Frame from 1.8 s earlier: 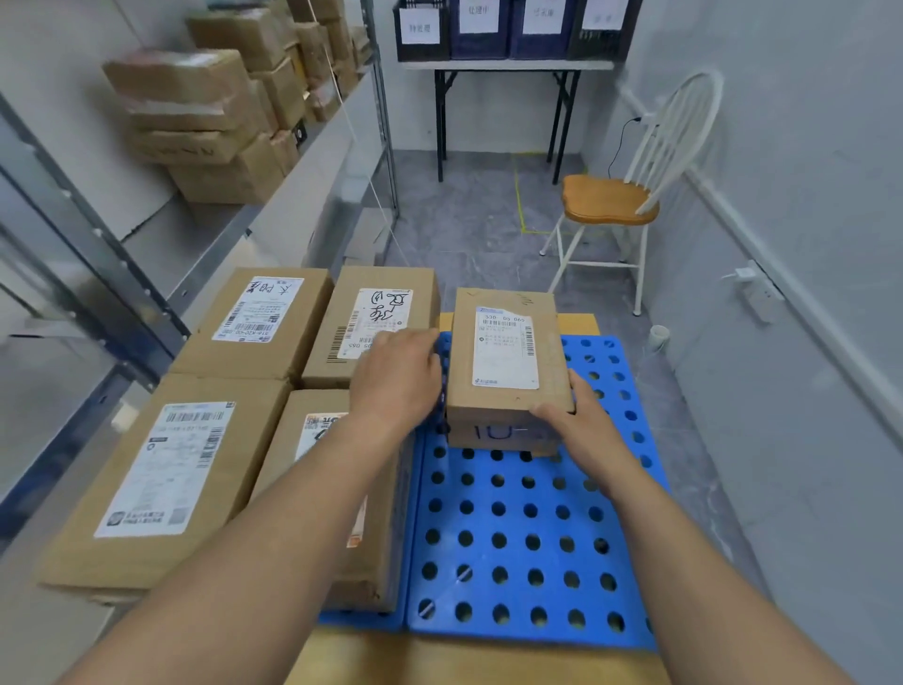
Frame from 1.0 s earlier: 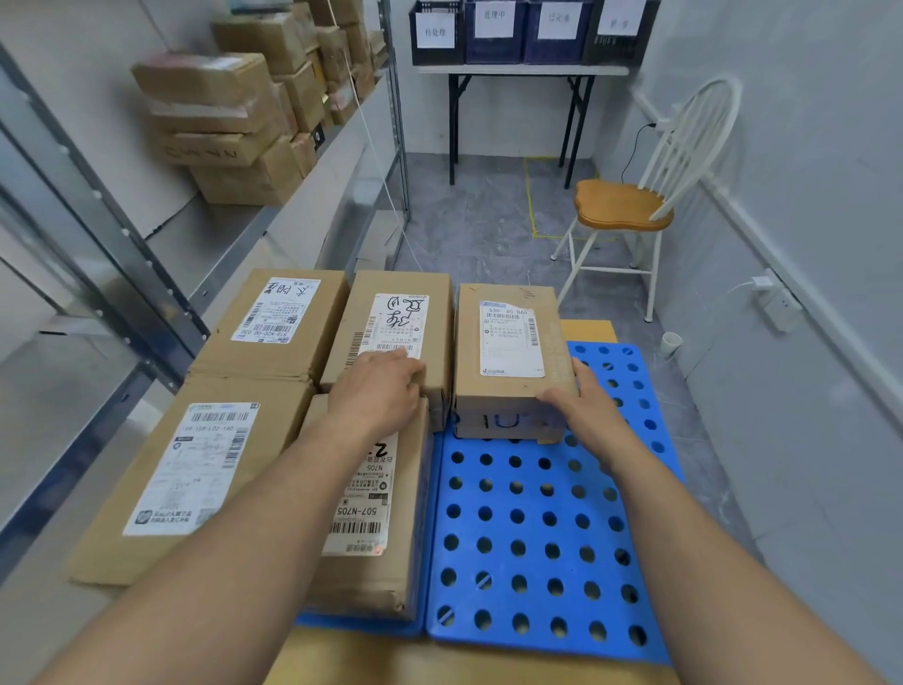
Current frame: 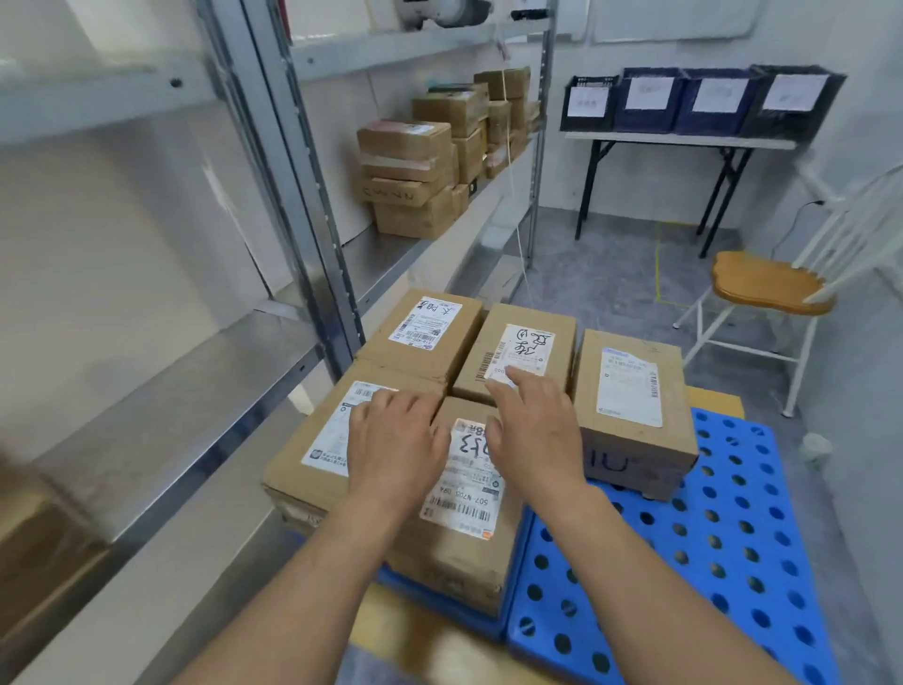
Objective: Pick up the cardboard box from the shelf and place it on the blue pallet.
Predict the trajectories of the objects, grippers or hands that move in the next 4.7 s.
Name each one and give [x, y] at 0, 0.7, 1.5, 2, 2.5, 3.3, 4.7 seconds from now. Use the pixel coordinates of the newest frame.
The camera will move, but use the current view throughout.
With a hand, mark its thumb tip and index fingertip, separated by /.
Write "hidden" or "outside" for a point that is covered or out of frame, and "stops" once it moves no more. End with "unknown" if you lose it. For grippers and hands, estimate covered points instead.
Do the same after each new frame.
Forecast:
cardboard box with slanted handwritten label: [35, 544] [35, 544] outside [43, 522] [96, 445] [374, 374] [615, 576]
left hand: [443, 415]/[441, 399] [167, 485]/[90, 442] outside outside outside [284, 583]/[263, 483] [521, 598]/[509, 544]
right hand: [494, 448]/[492, 408] [197, 500]/[209, 426] outside/[10, 501] [28, 546]/[3, 507] [63, 579]/[92, 458] [412, 549]/[458, 415] [673, 664]/[696, 604]

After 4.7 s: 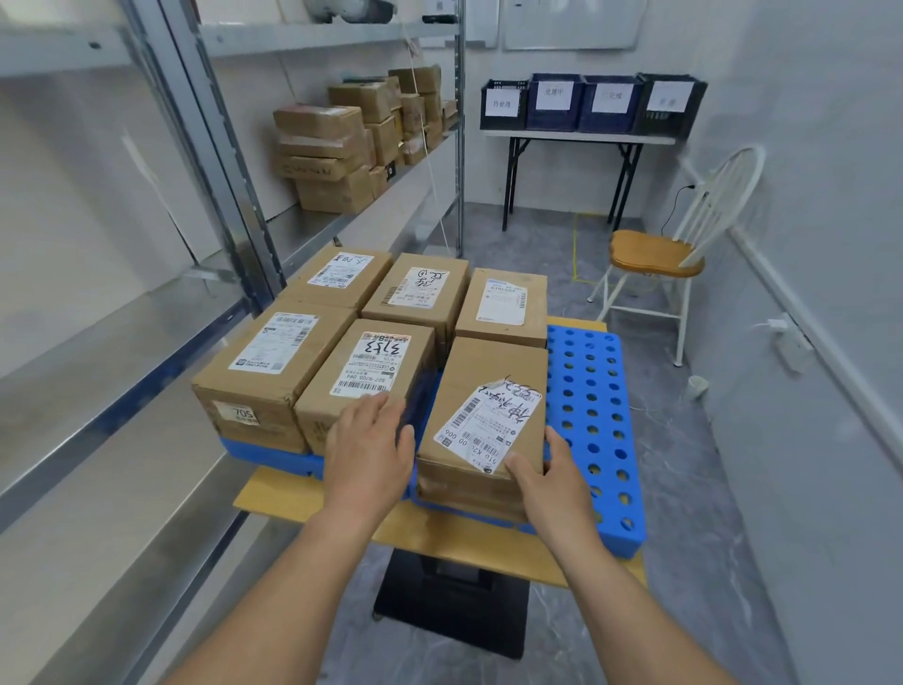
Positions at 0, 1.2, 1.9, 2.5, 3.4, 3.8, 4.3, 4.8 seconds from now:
cardboard box with slanted handwritten label: [484, 421] [466, 409] [471, 397] [469, 411] stops
POP MART cardboard box with flower drawing: outside outside outside outside outside outside outside [81, 304]
left hand: [403, 421]/[398, 394] [394, 424]/[385, 395] [345, 433]/[337, 394] outside outside outside outside [51, 421]/outside
right hand: [511, 453]/[532, 421] [485, 422]/[509, 393] [408, 416]/[419, 372] [88, 530]/[84, 473] outside outside outside [127, 389]/[155, 291]

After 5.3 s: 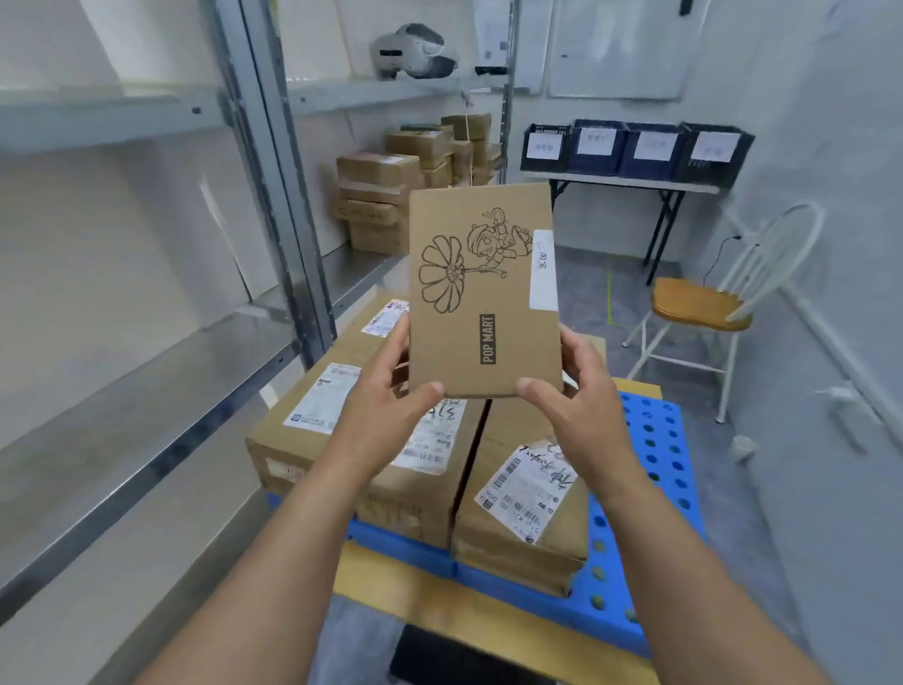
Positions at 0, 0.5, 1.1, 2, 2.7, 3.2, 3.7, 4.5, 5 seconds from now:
POP MART cardboard box with flower drawing: [484, 292] [718, 313] [679, 387] [684, 390] [679, 410] stops
left hand: [441, 383]/[418, 302] [657, 372]/[641, 309] [642, 403]/[630, 380] [646, 395]/[638, 363] [493, 435]/[441, 379] outside unknown
right hand: [516, 383]/[537, 327] [737, 382]/[747, 341] [703, 415]/[706, 401] [694, 405]/[692, 379] [503, 445]/[490, 396] [2, 640]/[43, 546] outside outside outside

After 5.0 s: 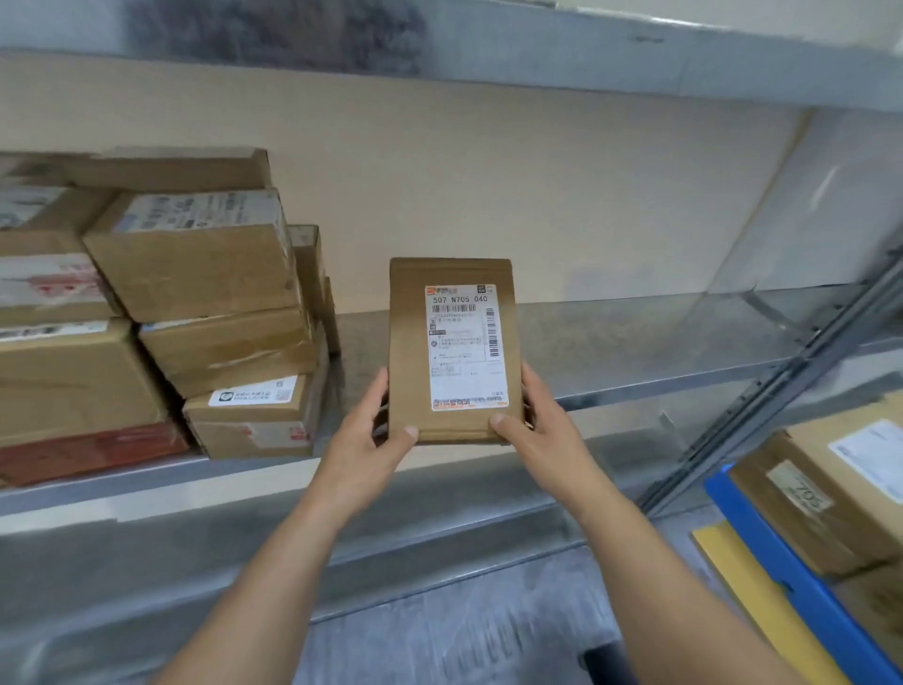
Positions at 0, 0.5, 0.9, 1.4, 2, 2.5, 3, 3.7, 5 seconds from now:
cardboard box with green stripe: [454, 350] [680, 445] outside outside hidden outside outside outside outside
left hand: [415, 427]/[389, 359] [603, 557]/[591, 443] outside outside unknown
right hand: [496, 420]/[501, 354] [719, 617]/[785, 484] outside unknown

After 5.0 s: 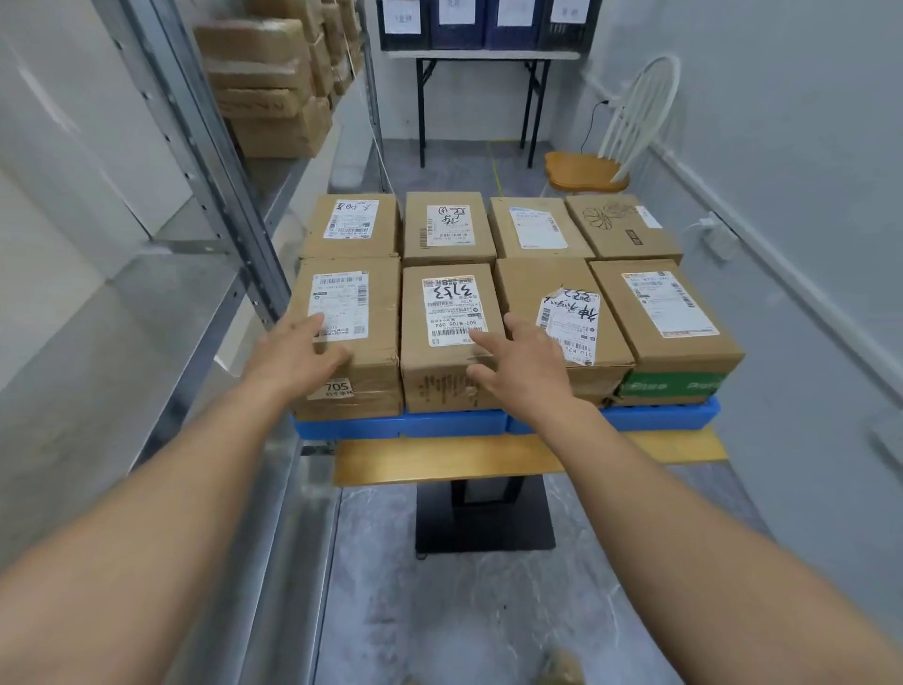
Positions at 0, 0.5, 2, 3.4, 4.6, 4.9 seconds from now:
left hand: [345, 344]/[319, 312] [356, 344]/[335, 318] [592, 366]/[566, 315] [544, 258]/[526, 244] [547, 342]/[489, 289] [471, 419]/[370, 370]
right hand: [472, 360]/[471, 328] [479, 367]/[478, 339] [725, 334]/[721, 339] [656, 249]/[657, 245] [553, 345]/[543, 288] [469, 408]/[452, 348]

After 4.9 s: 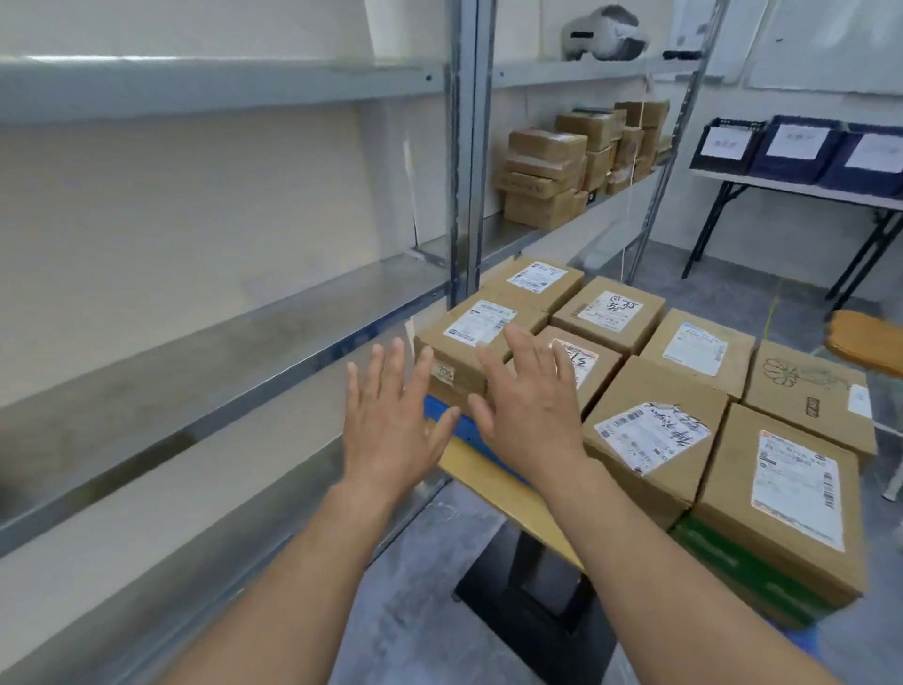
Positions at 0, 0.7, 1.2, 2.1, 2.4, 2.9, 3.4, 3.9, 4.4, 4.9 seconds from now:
small cardboard box with blue-marked white label: hidden outside outside outside outside outside [104, 315] [379, 267] [499, 244] [534, 235]
left hand: [459, 401]/[423, 339] outside outside outside outside outside [57, 347]/[46, 296] [348, 297]/[333, 246] [467, 267]/[476, 244] [503, 249]/[512, 232]
right hand: [479, 411]/[489, 362] outside outside outside outside outside [143, 338]/[166, 285] [396, 303]/[428, 253] [516, 286]/[543, 240] [547, 267]/[568, 236]

